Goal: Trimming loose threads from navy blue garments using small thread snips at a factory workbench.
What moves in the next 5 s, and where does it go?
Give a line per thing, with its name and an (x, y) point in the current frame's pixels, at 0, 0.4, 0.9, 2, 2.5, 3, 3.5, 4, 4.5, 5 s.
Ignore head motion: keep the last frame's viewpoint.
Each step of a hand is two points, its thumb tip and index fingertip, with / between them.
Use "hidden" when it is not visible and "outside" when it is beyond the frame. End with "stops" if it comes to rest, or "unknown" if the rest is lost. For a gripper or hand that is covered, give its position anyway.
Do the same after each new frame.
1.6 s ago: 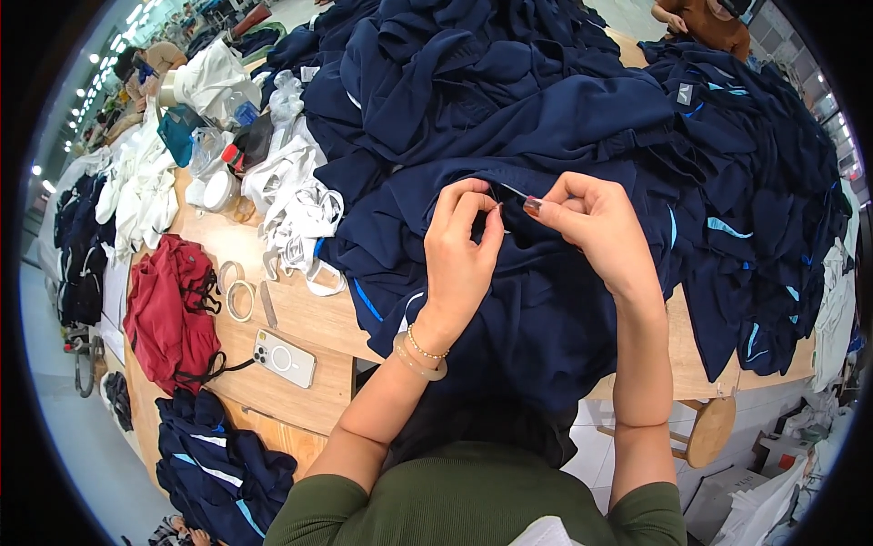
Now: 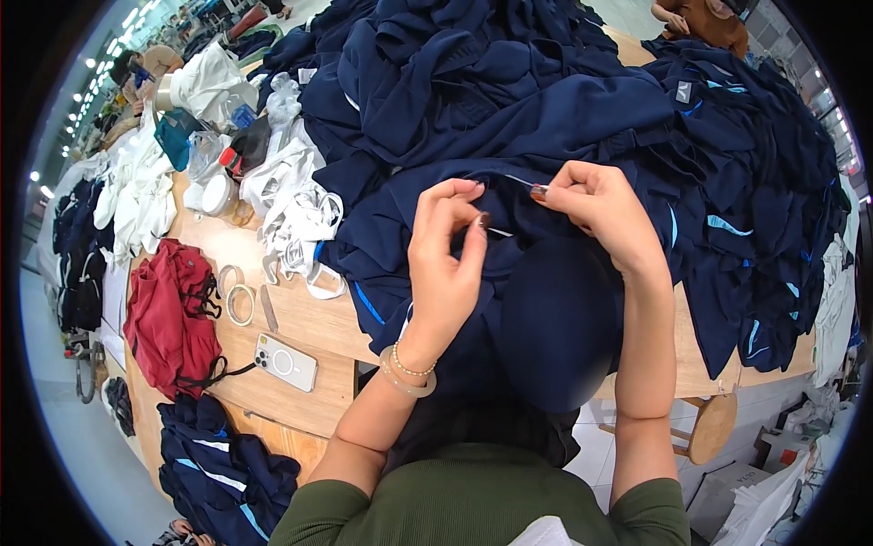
small red thread snips: (533, 187) (537, 187) (525, 212) (519, 205) (531, 197) (538, 192) (547, 187) (531, 194) (503, 192) (502, 192)
left hand: (481, 221)/(477, 222) (466, 222)/(466, 226) (481, 214)/(486, 211) (487, 227)/(496, 227) (535, 329)/(522, 326) (486, 191)/(500, 188) (492, 192)/(484, 177) (469, 179)/(469, 176) (453, 186)/(461, 181) (458, 192)/(461, 190)
right hand: (538, 192)/(552, 205) (543, 191)/(558, 205) (532, 219)/(549, 227) (526, 209)/(541, 219) (541, 202)/(548, 214) (546, 194)/(556, 210) (551, 192)/(560, 206) (533, 195)/(548, 212) (509, 199)/(520, 214) (508, 198)/(520, 217)

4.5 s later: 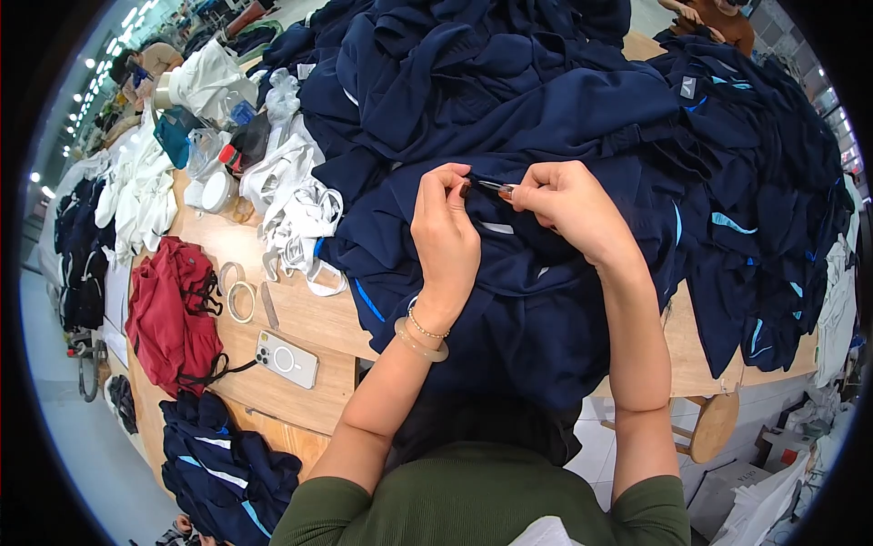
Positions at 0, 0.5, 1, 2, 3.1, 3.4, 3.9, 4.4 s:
small red thread snips: (503, 188) (502, 189) (508, 182) (534, 167) (491, 220) (488, 216) (482, 222) (476, 223)
left hand: (453, 183)/(461, 178) (458, 189)/(461, 187) (422, 191)/(430, 190) (436, 224)/(437, 220) (476, 246)/(476, 238) stops
right hand: (509, 196)/(521, 211) (508, 195)/(521, 214) (514, 186)/(523, 203) (540, 165)/(536, 188) (505, 222)/(526, 227) (502, 219)/(524, 223) (494, 223)/(516, 224) (487, 222)/(509, 225)

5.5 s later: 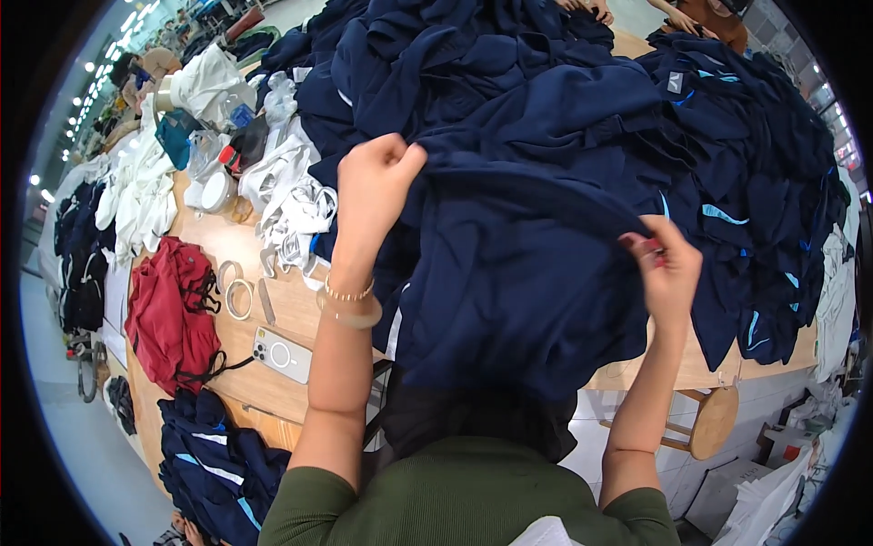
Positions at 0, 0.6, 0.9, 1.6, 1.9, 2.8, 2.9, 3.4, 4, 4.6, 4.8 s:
small red thread snips: (655, 247) (643, 237) (642, 237) (644, 236) (648, 221) (509, 195) (506, 195) (495, 197) (528, 172) (606, 144) (620, 176)
navy blue track pants: (521, 266) (521, 279) (524, 280) (525, 281) (525, 281) (493, 275) (493, 275) (487, 274) (496, 275) stops
left hand: (415, 152)/(403, 169) (436, 211)/(436, 197) (494, 225)/(493, 206) (477, 219)/(480, 211) (460, 200)/(471, 205) (426, 154)/(433, 158) (428, 155)/(434, 158) (422, 155)/(426, 155) (436, 171)/(434, 158) (434, 226)/(431, 220) (455, 240)/(457, 227)
right hand: (629, 236)/(633, 224) (622, 232)/(627, 230) (621, 232)/(627, 229) (625, 234)/(629, 228) (633, 226)/(639, 215) (507, 203)/(527, 196) (504, 203)/(525, 196) (494, 203)/(512, 197) (529, 178)/(535, 171) (607, 152)/(596, 140) (583, 187)/(588, 166)

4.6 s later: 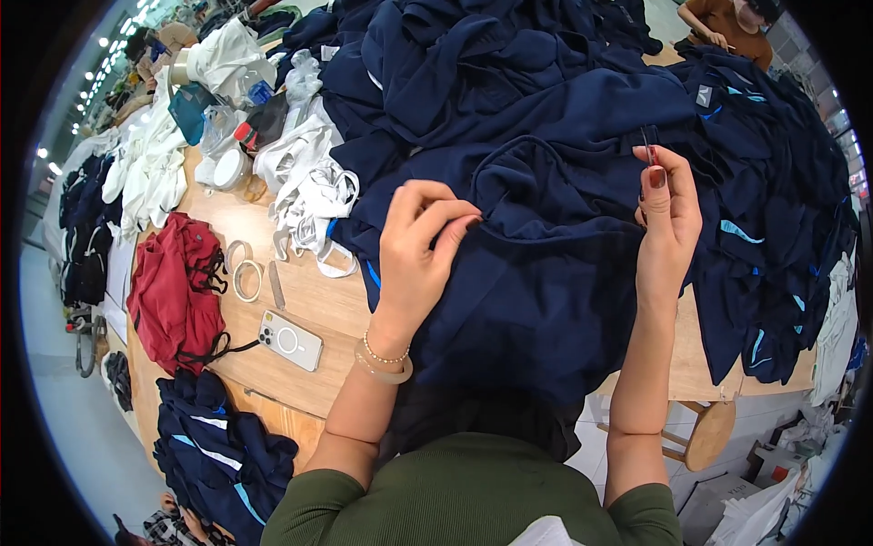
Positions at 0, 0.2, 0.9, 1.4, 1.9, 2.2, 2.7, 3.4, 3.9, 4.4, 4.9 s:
small red thread snips: (651, 157) (661, 191) (566, 238) (574, 220) (519, 200) (514, 200) (763, 240) (704, 272) (713, 247) (690, 242) (693, 248)
navy blue track pants: (532, 280) (532, 280) (523, 270) (522, 271) (515, 273) (514, 274) (555, 273) (559, 282) (576, 279) (555, 282) (569, 283)
left hand: (468, 220)/(467, 213) (488, 236)/(492, 224) (489, 222)/(496, 213) (473, 191)/(472, 196) (467, 191)/(472, 193) (467, 191)/(471, 192) (422, 195)/(426, 186) (446, 247)/(479, 226) (514, 249)/(529, 230) (510, 249)/(525, 223) (622, 287)/(618, 277)
right hand: (651, 165)/(640, 151) (625, 197)/(630, 176) (551, 241)/(550, 213) (554, 237)/(564, 218) (531, 212)/(544, 195) (523, 209)/(534, 194) (747, 220)/(735, 222) (686, 255)/(679, 278) (691, 240)/(682, 239) (677, 232)/(669, 216) (681, 244)/(676, 227)

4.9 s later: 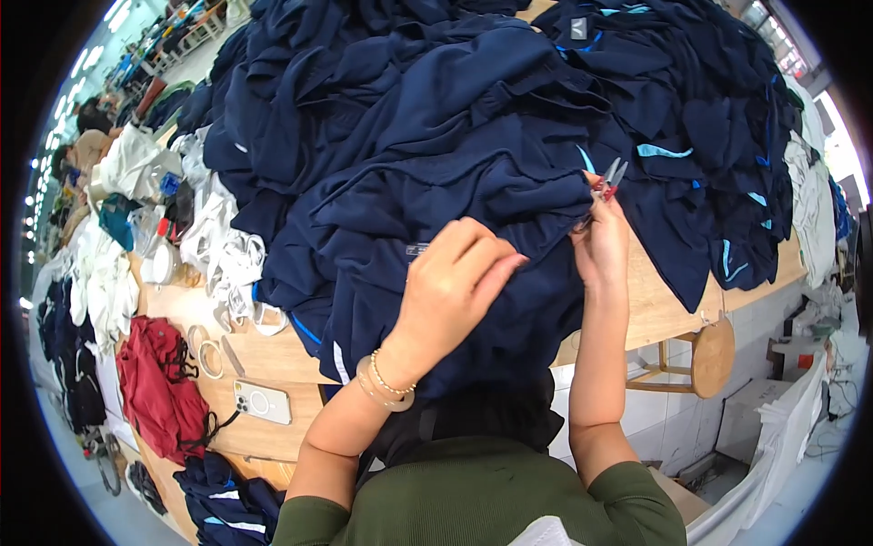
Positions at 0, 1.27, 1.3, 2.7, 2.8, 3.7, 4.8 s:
small red thread snips: (606, 187) (565, 226) (565, 226) (554, 241) (553, 240) (561, 241) (560, 289)
left hand: (515, 261)/(503, 254) (500, 284)/(517, 285) (496, 296)/(509, 300) (506, 258)/(497, 247) (502, 260)/(492, 251) (512, 263)/(516, 268) (525, 274)/(527, 287)
right hand: (590, 188)/(578, 172) (551, 227)/(551, 205) (551, 228)/(551, 206) (545, 242)/(544, 221) (546, 240)/(542, 219) (555, 241)/(546, 218) (575, 273)/(550, 314)

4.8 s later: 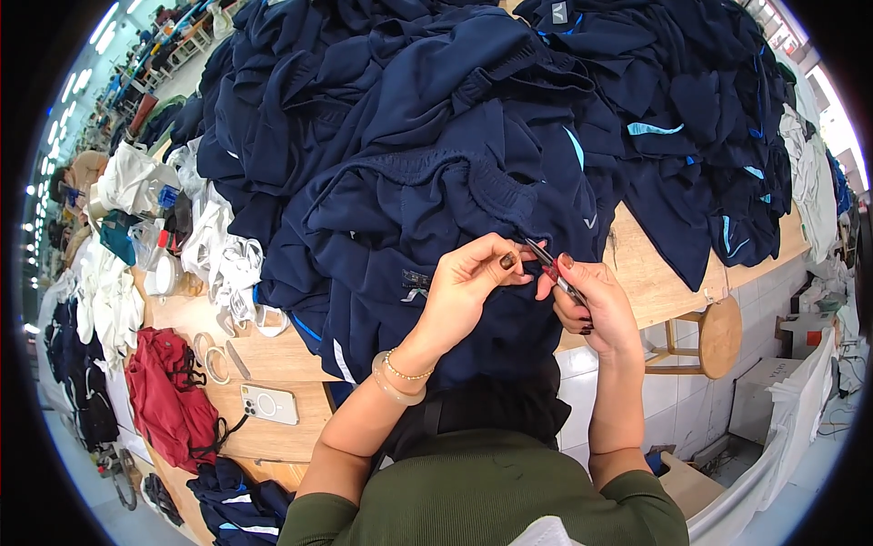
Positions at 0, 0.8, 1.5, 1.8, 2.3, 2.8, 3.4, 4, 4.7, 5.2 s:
small red thread snips: (552, 270) (620, 227) (579, 195) (581, 205) (561, 141) (472, 146) (465, 150) stops
navy blue track pants: (464, 273) (458, 264) (457, 261) stops
left hand: (515, 257)/(518, 270) (412, 358)/(418, 365) (387, 235)/(391, 232) (272, 249)/(277, 245) (425, 165)/(425, 156) stops
right hand: (566, 253)/(545, 296) (626, 220)/(597, 230) (552, 180)/(551, 179) (557, 198)/(554, 186) (565, 147)/(566, 142) (475, 146)/(489, 144) (466, 148)/(485, 147) stops

